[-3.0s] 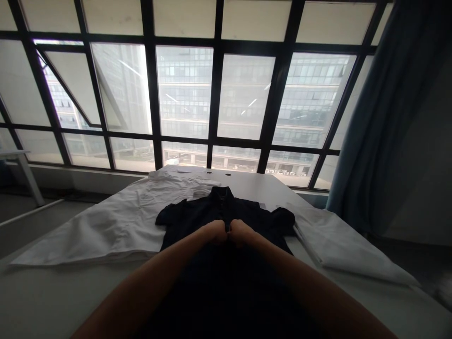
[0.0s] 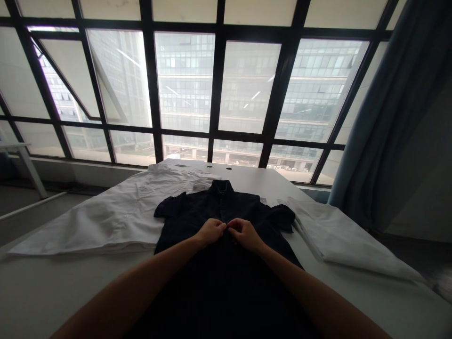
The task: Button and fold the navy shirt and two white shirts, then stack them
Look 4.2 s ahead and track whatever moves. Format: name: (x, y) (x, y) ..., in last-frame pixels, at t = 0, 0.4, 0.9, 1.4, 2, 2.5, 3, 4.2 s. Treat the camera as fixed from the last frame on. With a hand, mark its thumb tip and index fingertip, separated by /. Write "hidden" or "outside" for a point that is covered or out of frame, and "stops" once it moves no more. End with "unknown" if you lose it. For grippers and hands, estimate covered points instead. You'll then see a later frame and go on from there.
left hand: (228, 225)/(223, 233) (229, 231)/(224, 235) (225, 230)/(224, 234) (221, 236)/(226, 237) (225, 235)/(226, 236) (226, 231)/(226, 231) (225, 227)/(224, 232) (227, 232)/(227, 234)
right hand: (227, 230)/(228, 227) (229, 230)/(227, 230) (231, 232)/(228, 231) (233, 235)/(231, 235) (225, 230)/(228, 231) (237, 234)/(235, 231) (240, 237)/(233, 229) (230, 228)/(232, 223)

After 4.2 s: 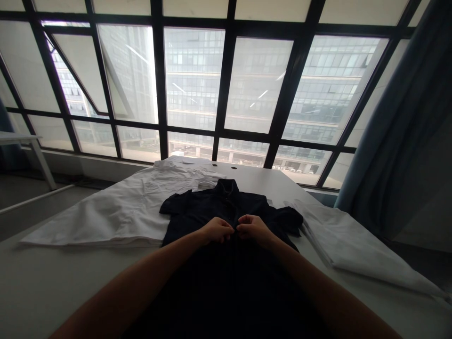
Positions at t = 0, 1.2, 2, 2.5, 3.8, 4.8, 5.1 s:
left hand: (233, 232)/(233, 234) (234, 230)/(231, 235) (233, 229)/(232, 234) (232, 230)/(229, 239) (230, 234)/(225, 238) (239, 230)/(226, 237) (237, 230)/(229, 236)
right hand: (236, 228)/(238, 223) (238, 230)/(238, 222) (236, 231)/(235, 224) (234, 234)/(233, 227) (239, 238)/(235, 232) (235, 237)/(235, 236) (234, 236)/(235, 238)

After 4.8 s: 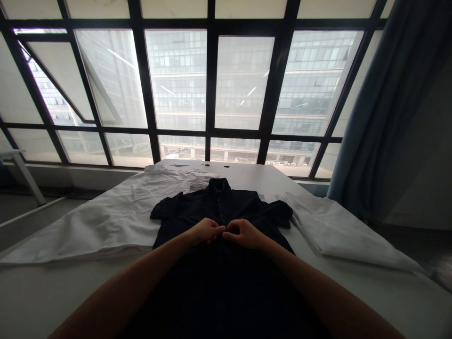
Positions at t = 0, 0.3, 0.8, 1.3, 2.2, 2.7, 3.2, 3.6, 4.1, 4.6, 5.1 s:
left hand: (229, 228)/(217, 236) (228, 229)/(220, 235) (225, 232)/(220, 235) (221, 233)/(223, 236) (219, 236)/(222, 236) (226, 231)/(219, 237) stops

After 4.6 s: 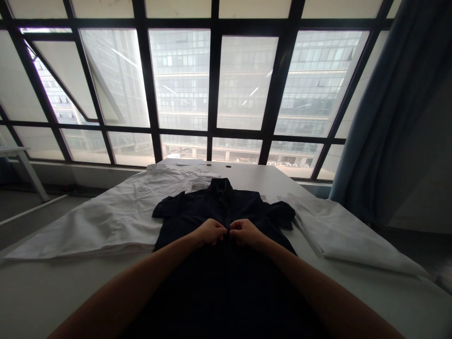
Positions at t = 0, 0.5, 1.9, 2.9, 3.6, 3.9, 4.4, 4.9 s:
left hand: (225, 232)/(223, 237) (226, 229)/(225, 238) (222, 224)/(223, 227) (221, 218)/(219, 218) (226, 213)/(224, 215) (226, 213)/(226, 216) stops
right hand: (231, 235)/(229, 232) (229, 233)/(228, 233) (226, 225)/(227, 231) (227, 217)/(228, 219) (228, 214)/(228, 215) stops

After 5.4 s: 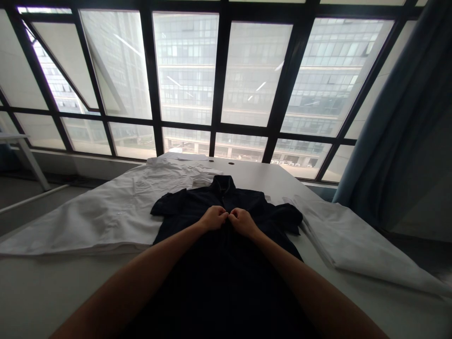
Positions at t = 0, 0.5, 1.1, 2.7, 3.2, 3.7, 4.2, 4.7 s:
left hand: (227, 214)/(228, 218) (223, 215)/(227, 216) (227, 214)/(223, 221) (218, 206)/(220, 210) (218, 207)/(219, 204) (221, 207)/(221, 203) (225, 201)/(225, 206) (225, 203)/(226, 208)
right hand: (229, 215)/(230, 219) (230, 214)/(231, 219) (227, 216)/(228, 218) (220, 207)/(227, 206) unknown

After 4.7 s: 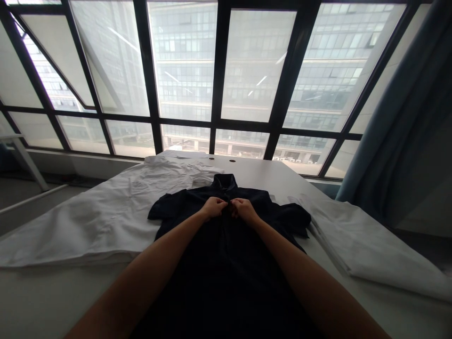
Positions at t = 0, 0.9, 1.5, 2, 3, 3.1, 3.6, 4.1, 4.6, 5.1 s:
right hand: (231, 203)/(228, 205) (227, 205)/(227, 206) (228, 204)/(228, 207) (227, 208)/(226, 209) (229, 178)/(224, 179) (230, 179)/(226, 180) (228, 180)/(226, 180) (227, 180)/(227, 178) (238, 188)/(237, 188) (230, 192)/(230, 186)

